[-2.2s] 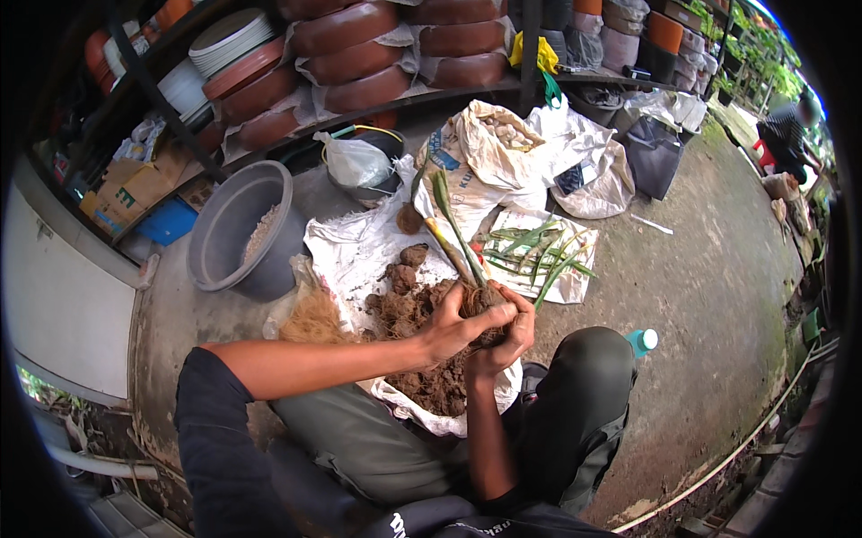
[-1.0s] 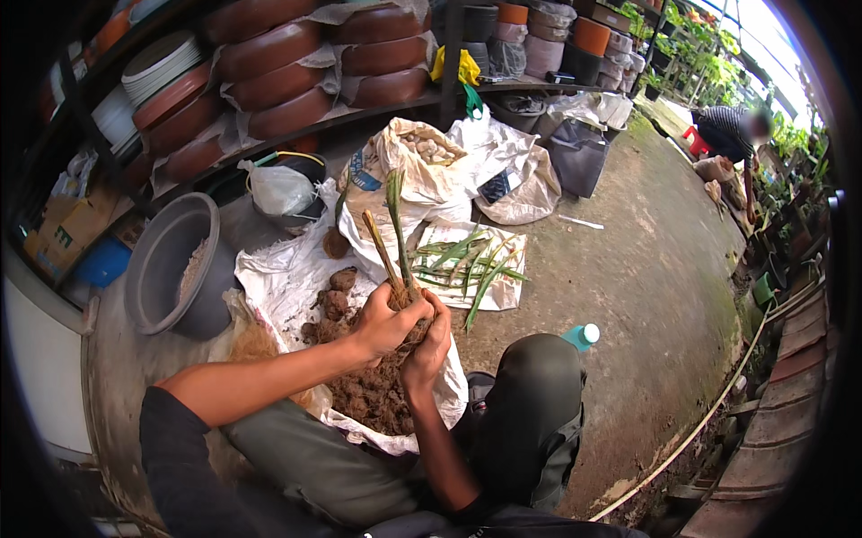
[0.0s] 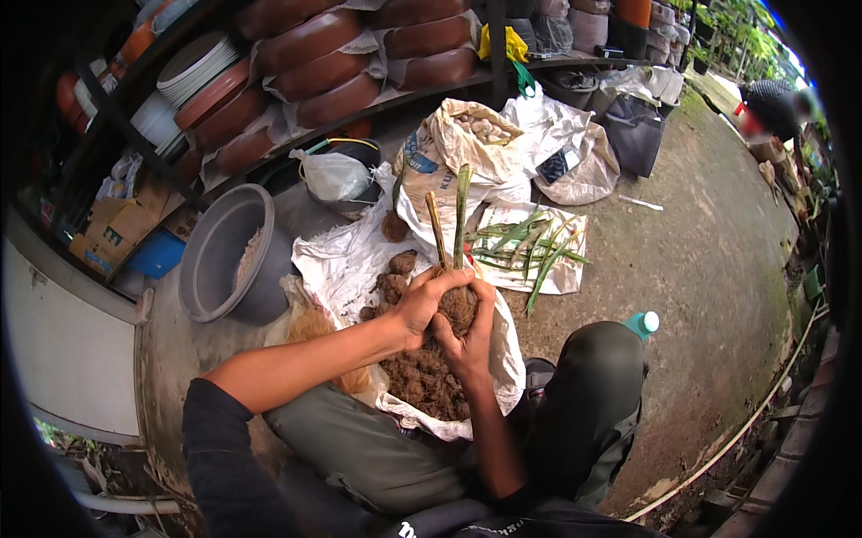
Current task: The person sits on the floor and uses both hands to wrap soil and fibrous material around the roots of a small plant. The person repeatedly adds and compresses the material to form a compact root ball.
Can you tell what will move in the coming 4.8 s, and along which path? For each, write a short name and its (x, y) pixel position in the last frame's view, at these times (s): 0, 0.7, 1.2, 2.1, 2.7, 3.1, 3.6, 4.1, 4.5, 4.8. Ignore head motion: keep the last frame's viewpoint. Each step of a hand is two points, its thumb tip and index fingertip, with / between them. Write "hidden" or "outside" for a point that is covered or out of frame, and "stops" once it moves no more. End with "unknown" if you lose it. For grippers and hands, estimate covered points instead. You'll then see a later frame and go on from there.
small plant with soil and fiber root ball: (457, 301) (471, 294) (458, 288) (429, 275) (436, 279) (436, 271) (409, 274) (323, 319) (420, 386) (425, 385)
left hand: (466, 270)/(472, 276) (482, 281)/(484, 275) (472, 270)/(463, 266) (442, 251)/(439, 252) (453, 255)/(442, 253) (437, 239)/(445, 250) (417, 238)/(419, 249) (323, 291)/(335, 303) (421, 371)/(424, 363) (421, 369)/(426, 360)
right hand: (432, 316)/(467, 277) (471, 321)/(490, 271) (484, 303)/(478, 272) (432, 387)/(453, 356) (441, 368)/(450, 368) (468, 349)/(471, 353) (455, 352)/(467, 348) (448, 345)/(452, 346) (465, 349)/(463, 352) (465, 348)/(463, 352)

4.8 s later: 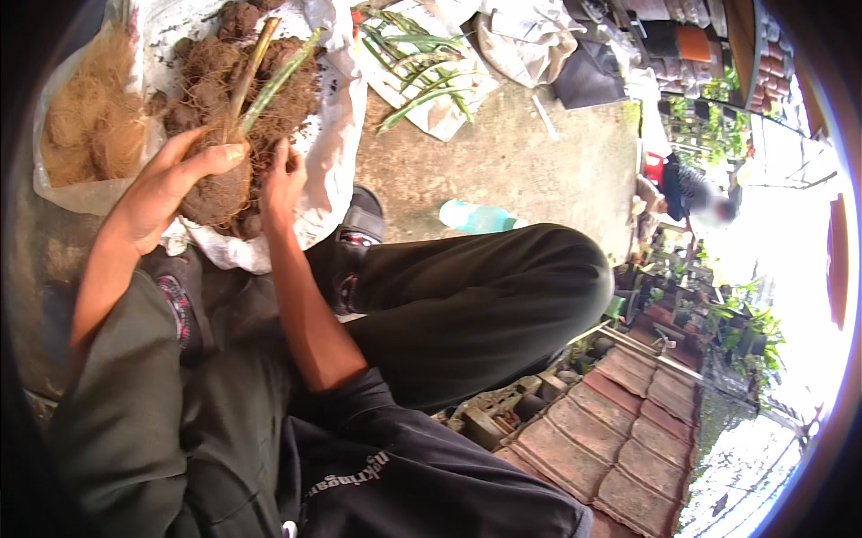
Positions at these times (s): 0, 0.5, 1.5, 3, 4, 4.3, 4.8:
small plant with soil and fiber root ball: (218, 182) (225, 184) (235, 179) (320, 106) (277, 119) (276, 65) outside
left hand: (223, 151)/(234, 138) (235, 139)/(248, 134) (244, 140)/(257, 142) (310, 88)/(330, 66) (272, 81)/(304, 84) (259, 25)/(291, 33) outside
right hand: (284, 139)/(277, 144) (283, 138)/(275, 145) (281, 142)/(280, 148) (385, 71)/(367, 45) (317, 93)/(330, 71) (262, 47)/(310, 32) outside

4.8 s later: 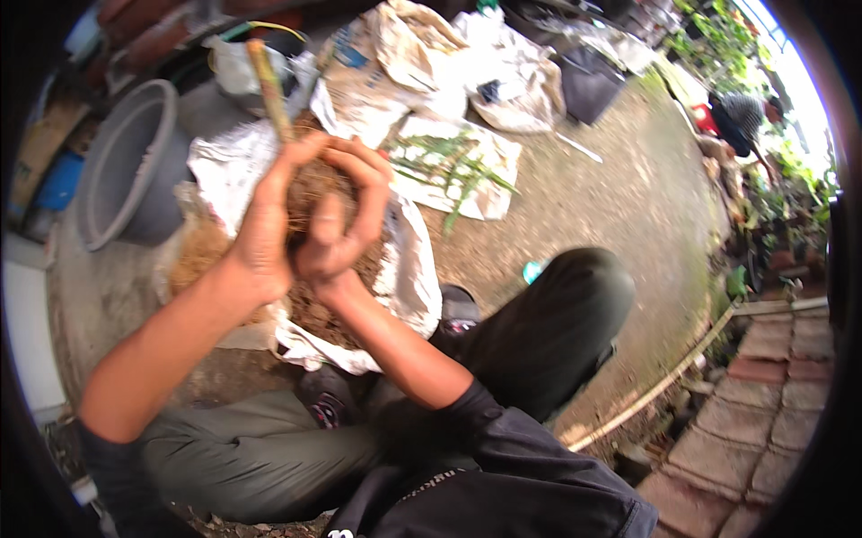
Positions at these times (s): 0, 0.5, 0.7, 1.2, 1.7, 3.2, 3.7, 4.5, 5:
small plant with soil and fiber root ball: (317, 188) (293, 207) (297, 197) (329, 193) (362, 202) (295, 199) (319, 184) (313, 196) (298, 194)
left hand: (310, 137)/(332, 143) (267, 200)/(301, 154) (286, 204)/(323, 158) (308, 171)/(330, 156) (358, 186)/(386, 177) (298, 204)/(311, 173) (362, 195)/(302, 141) (298, 164)/(313, 153) (320, 173)/(327, 170)
right hand: (319, 197)/(334, 155) (291, 220)/(290, 177) (300, 226)/(312, 186) (358, 185)/(338, 151) (407, 212)/(376, 167) (323, 195)/(327, 157) (367, 150)/(334, 119) (333, 206)/(347, 121) (334, 208)/(330, 163)

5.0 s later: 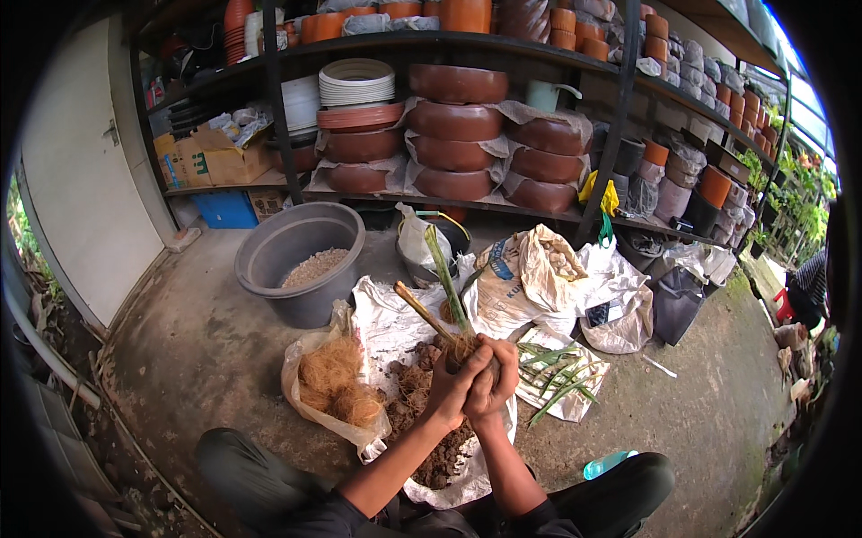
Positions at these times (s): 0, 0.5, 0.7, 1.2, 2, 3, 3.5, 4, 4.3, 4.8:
small plant with soil and fiber root ball: (463, 352) (462, 354) (465, 354) (466, 357) (467, 351) (460, 364) (463, 365) (497, 371) (536, 379) (575, 388)
left hand: (481, 345)/(481, 346) (465, 339)/(468, 335) (475, 348)/(472, 333) (467, 346)/(471, 348) (443, 325)/(466, 332) (430, 334)/(465, 332) (473, 353)/(475, 345) (510, 359)/(518, 342) (526, 353)/(545, 353) (576, 373)/(579, 376)
right hand: (484, 366)/(486, 342) (509, 347)/(495, 323) (499, 340)/(484, 321) (482, 357)/(491, 332) (459, 352)/(471, 326) (469, 358)/(484, 358) (468, 360)/(476, 371) (526, 344)/(521, 342) (562, 365)/(552, 359) (577, 394)/(588, 388)

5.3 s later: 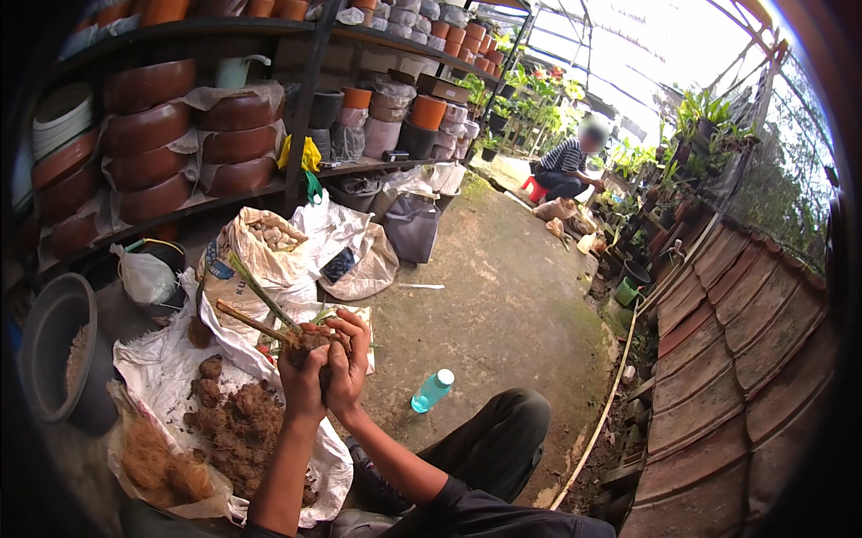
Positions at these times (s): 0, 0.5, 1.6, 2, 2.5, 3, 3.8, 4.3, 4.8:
small plant with soil and fiber root ball: (314, 347) (311, 347) (326, 353) (333, 342) (321, 342) (322, 361) (271, 347) (258, 350) (279, 342)
left hand: (325, 347)/(319, 329) (333, 345)/(295, 321) (328, 347)/(319, 328) (340, 354)/(328, 327) (298, 334)/(320, 324) (307, 353)/(323, 332) (236, 336)/(256, 326) (224, 332)/(253, 323) (250, 321)/(272, 316)
right hand: (336, 346)/(332, 321) (342, 322)/(314, 314) (346, 350)/(339, 328) (351, 345)/(368, 311) (335, 337)/(346, 305) (353, 349)/(344, 348) (277, 362)/(288, 318) (276, 381)/(278, 340) (302, 353)/(311, 337)

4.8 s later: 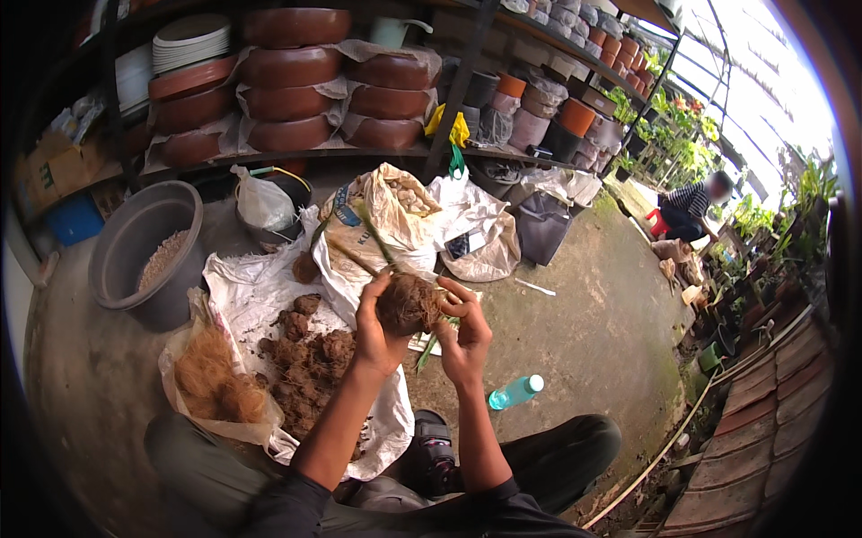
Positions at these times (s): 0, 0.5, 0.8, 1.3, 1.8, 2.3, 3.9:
small plant with soil and fiber root ball: (407, 304) (444, 329) (453, 330) (436, 323) (451, 334) (448, 329) (336, 356)
left hand: (384, 275)/(407, 276) (444, 316)/(447, 310) (447, 314)/(447, 312) (405, 291)/(449, 290) (441, 314)/(455, 314) (432, 321)/(457, 301) (329, 346)/(343, 334)
right hand: (428, 321)/(440, 308) (456, 333)/(459, 327) (479, 328)/(475, 320) (449, 321)/(452, 306) (463, 338)/(462, 335) (465, 335)/(465, 330) (353, 346)/(355, 344)

